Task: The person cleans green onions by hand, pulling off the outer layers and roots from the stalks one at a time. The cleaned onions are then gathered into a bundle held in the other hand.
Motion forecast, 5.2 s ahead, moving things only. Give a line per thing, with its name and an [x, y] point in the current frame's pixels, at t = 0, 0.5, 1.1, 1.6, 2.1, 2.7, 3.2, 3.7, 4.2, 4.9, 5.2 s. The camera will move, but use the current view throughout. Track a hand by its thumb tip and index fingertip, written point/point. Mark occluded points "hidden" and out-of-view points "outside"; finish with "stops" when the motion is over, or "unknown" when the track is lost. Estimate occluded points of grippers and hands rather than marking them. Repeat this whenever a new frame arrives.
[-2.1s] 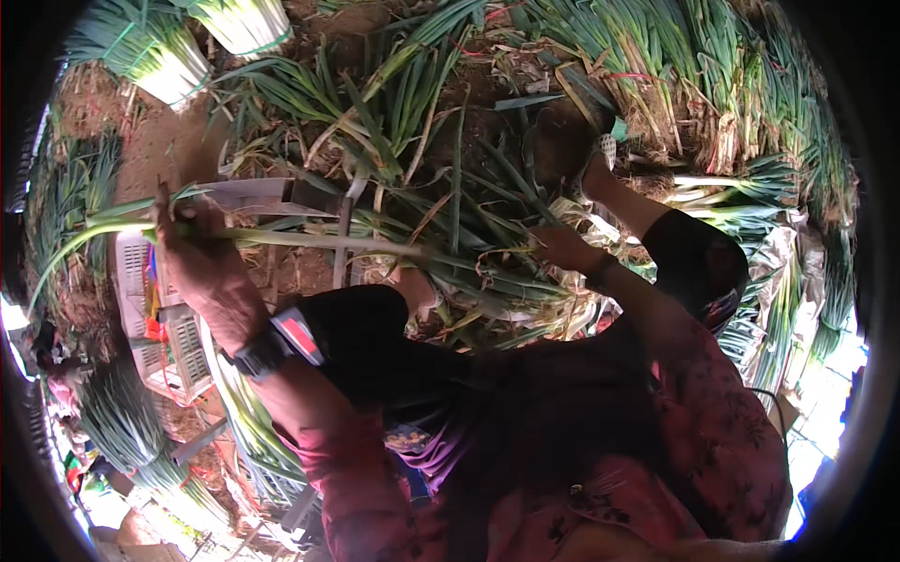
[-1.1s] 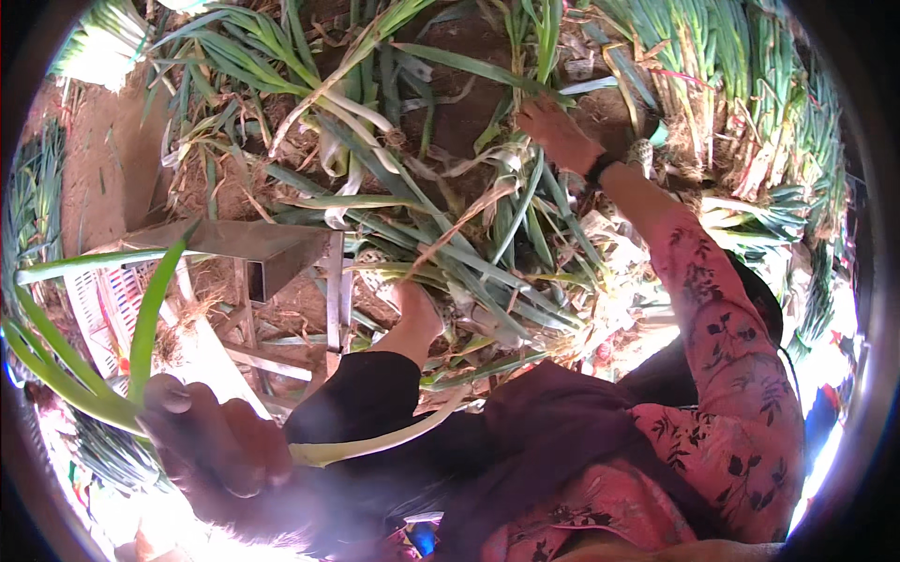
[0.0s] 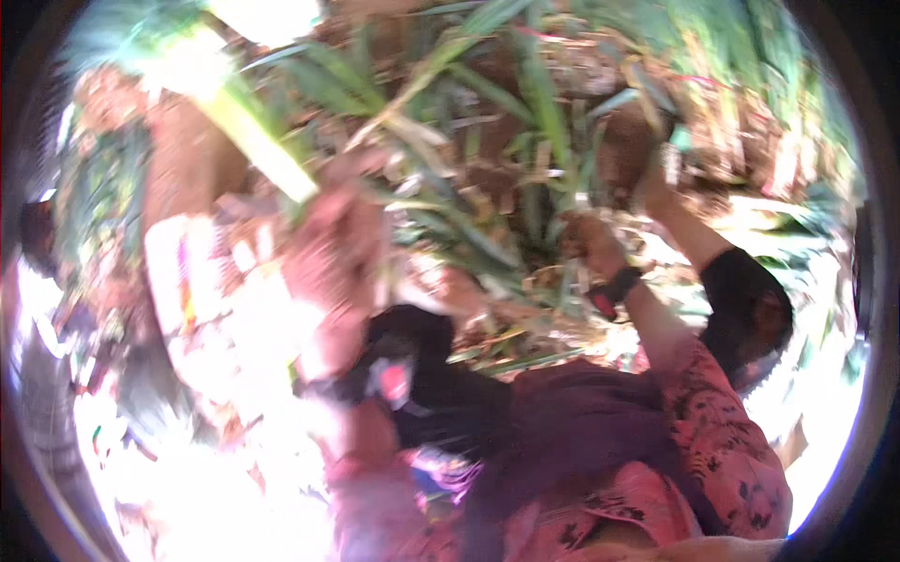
small bunch of green onions: [288, 176] [396, 143] [392, 164] [395, 158] [421, 172] [410, 167] [405, 161] [343, 169] [344, 173] [295, 185] [319, 178]
left hand: [335, 198]/[364, 160] [444, 151]/[446, 140] [425, 152]/[412, 137] [409, 176]/[418, 149] [441, 159]/[439, 140] [423, 138]/[411, 130] [420, 140]/[405, 134] [322, 138]/[309, 132] [305, 135]/[304, 125] [240, 167]/[242, 147] [265, 165]/[277, 131]
right hand: [576, 244]/[564, 224] [508, 279]/[507, 244] [484, 215]/[463, 208] [521, 244]/[516, 238] [504, 267]/[501, 242] [491, 264]/[502, 249] [483, 244]/[486, 229] [527, 279]/[525, 271] [492, 234]/[486, 220] [541, 252]/[534, 235] [489, 197]/[484, 180]

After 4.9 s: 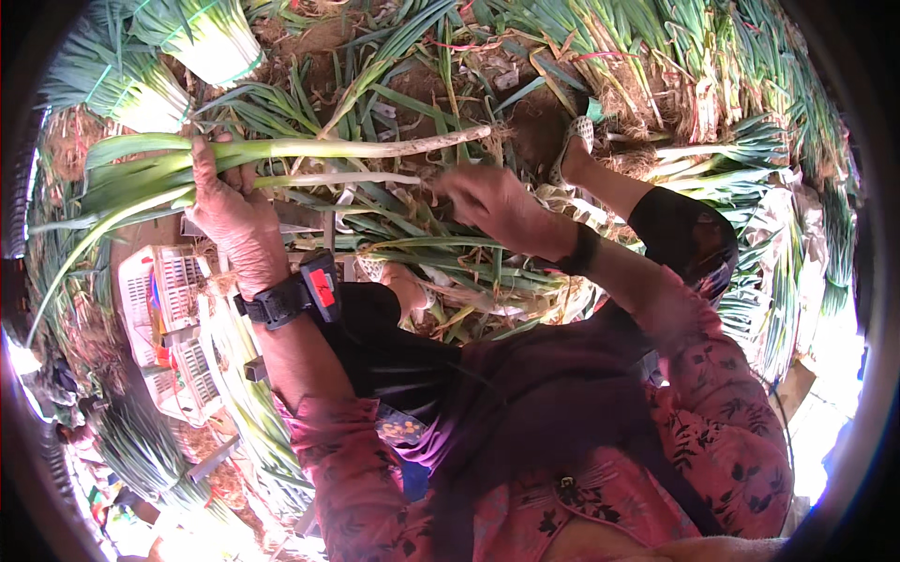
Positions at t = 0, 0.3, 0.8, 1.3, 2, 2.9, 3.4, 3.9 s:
small bunch of green onions: [239, 157] [256, 144] [261, 140] [291, 136] [258, 156] [293, 141] [306, 132] [313, 127]
left hand: [200, 140]/[202, 132] [218, 131]/[227, 114] [224, 127]/[235, 106] [265, 120]/[282, 95] [213, 140]/[227, 118] [298, 132]/[317, 115] [314, 125]/[341, 109] [331, 112]/[318, 109]
right hand: [453, 201]/[443, 188] [390, 151]/[385, 140] [390, 162]/[387, 159] [415, 192]/[413, 198] [460, 165]/[459, 133] [418, 204]/[407, 183] [427, 217]/[437, 188] [433, 195]/[430, 172]

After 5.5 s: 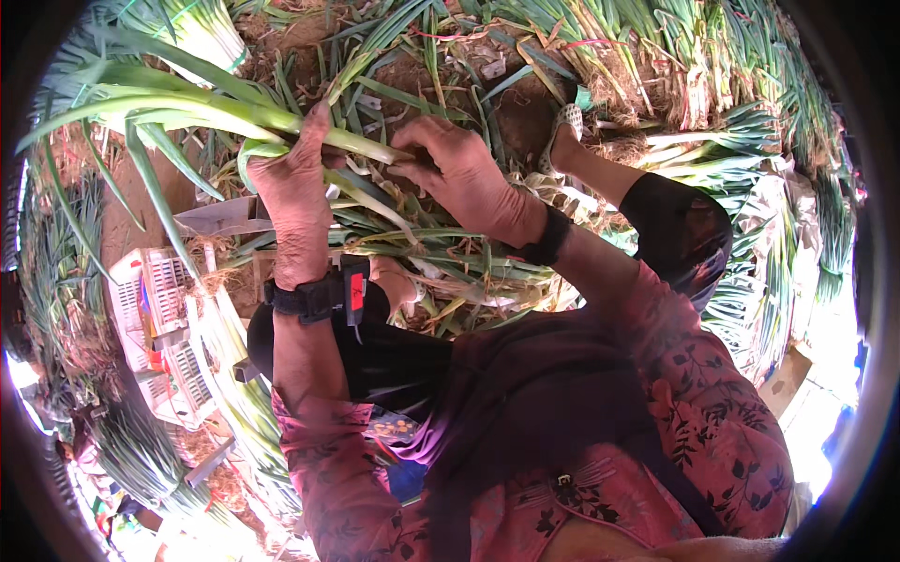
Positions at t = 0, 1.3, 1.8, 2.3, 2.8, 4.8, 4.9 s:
small bunch of green onions: [302, 132] [318, 128] [316, 141] [303, 152] [308, 149] [264, 131] [260, 125]
left hand: [322, 107]/[310, 117] [351, 116]/[336, 113] [342, 126]/[344, 125] [295, 124]/[311, 125] [297, 124]/[312, 123] [297, 108]/[300, 116] [290, 107]/[286, 119]
right hand: [406, 172]/[409, 149] [414, 163]/[416, 153] [414, 163]/[420, 159] [429, 168]/[431, 158] [409, 193]/[416, 185] [438, 177]/[435, 162] [445, 165]/[444, 154]

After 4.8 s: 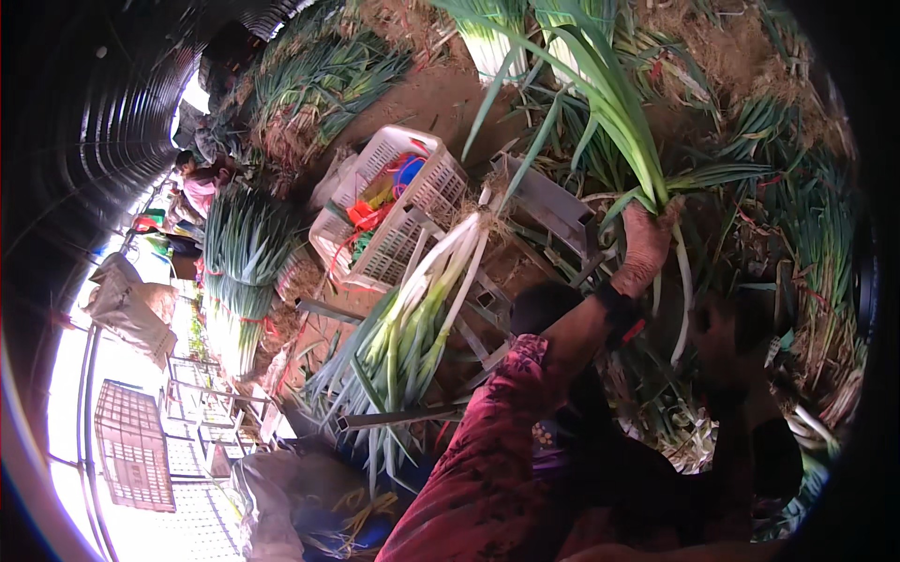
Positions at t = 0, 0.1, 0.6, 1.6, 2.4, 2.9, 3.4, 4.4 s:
small bunch of green onions: [651, 190] [650, 183] [633, 168] [654, 186] [658, 177] [678, 209] [607, 181] [640, 196]
left hand: [682, 200]/[674, 205] [677, 195]/[665, 197] [663, 178]/[644, 184] [672, 188]/[666, 190] [678, 182]/[668, 185] [703, 226]/[690, 209] [600, 158]/[619, 173] [647, 187]/[643, 163]
right hand: [695, 315]/[702, 305] [705, 312]/[711, 305] [703, 325]/[714, 303] [702, 325]/[705, 300] [685, 318]/[695, 302] [695, 262]/[701, 244] [692, 337]/[690, 310] [672, 262]/[673, 242]

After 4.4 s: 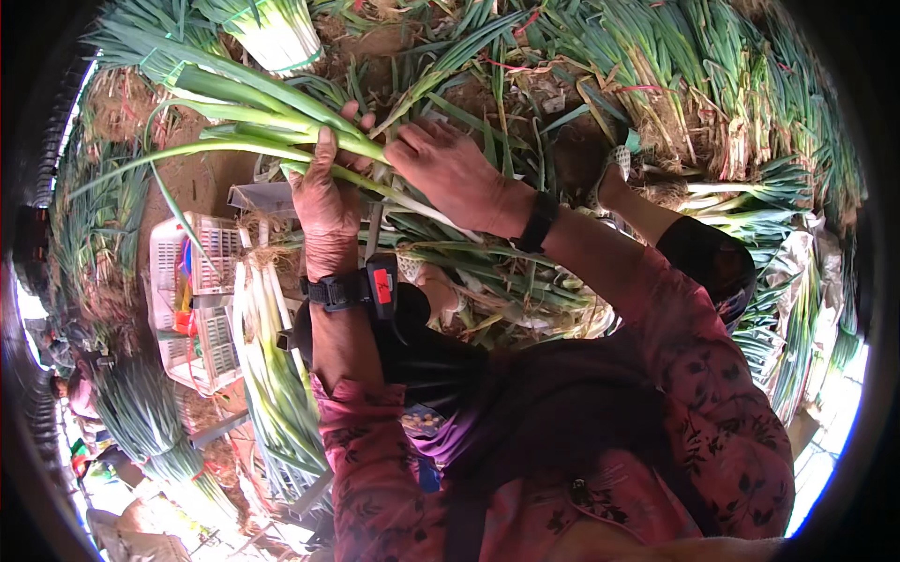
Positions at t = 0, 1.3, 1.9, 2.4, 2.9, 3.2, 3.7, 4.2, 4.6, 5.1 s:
small bunch of green onions: [330, 143] [347, 137] [360, 129] [388, 124] [395, 129] [331, 148] [320, 155] [293, 179] [300, 179] [376, 185]
left hand: [327, 131]/[319, 109] [355, 127]/[352, 126] [363, 123]/[363, 120] [399, 120]/[398, 108] [387, 112]/[402, 103] [323, 129]/[336, 102] [276, 135]/[292, 91] [213, 167]/[224, 142] [245, 155]/[251, 151] [319, 141]/[336, 133]
right hand: [415, 175]/[400, 157] [474, 128]/[474, 122] [495, 185]/[490, 164] [439, 163]/[433, 139] [469, 197]/[461, 177] [446, 216]/[424, 215] [456, 184]/[446, 188] [530, 189]/[526, 172] [566, 268]/[552, 262] [459, 271]/[459, 250]

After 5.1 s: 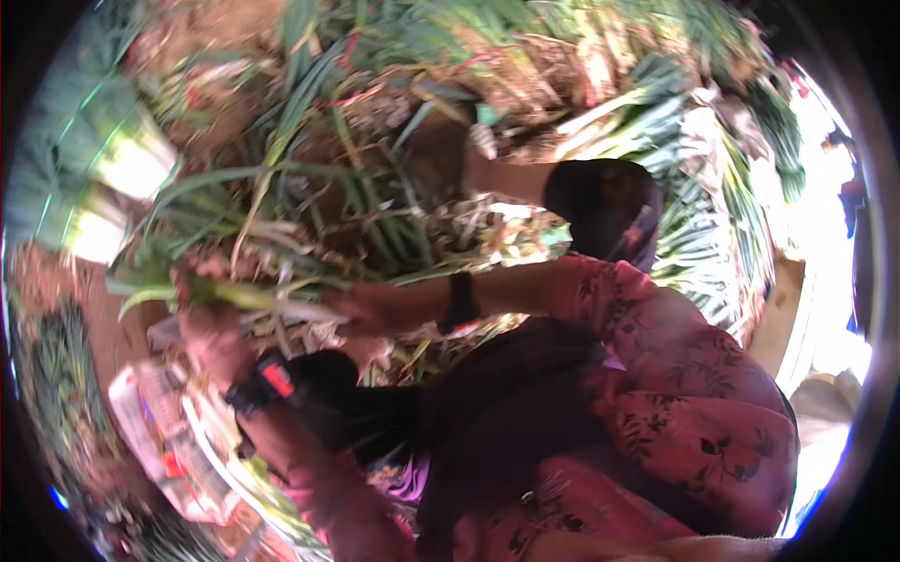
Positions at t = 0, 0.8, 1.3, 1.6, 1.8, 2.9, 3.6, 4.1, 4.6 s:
small bunch of green onions: [239, 292] [718, 184] hidden hidden hidden hidden hidden hidden hidden
single long green onion: hidden hidden hidden hidden hidden hidden hidden [228, 223] [247, 191]
left hand: [179, 275]/[191, 259] [447, 132]/[455, 125] [187, 247]/[196, 230] [190, 264]/[208, 249] [216, 266]/[216, 240] [266, 239]/[263, 218] [277, 243]/[256, 221] [244, 210]/[255, 205] [243, 194]/[256, 184]
right hand: [345, 333]/[339, 312] [689, 234]/[694, 230] [630, 140]/[626, 129] [394, 164]/[392, 166] [388, 176]/[374, 169] [390, 195]/[399, 189] [362, 223]/[345, 218] [358, 280]/[349, 277] [309, 216]/[282, 199]

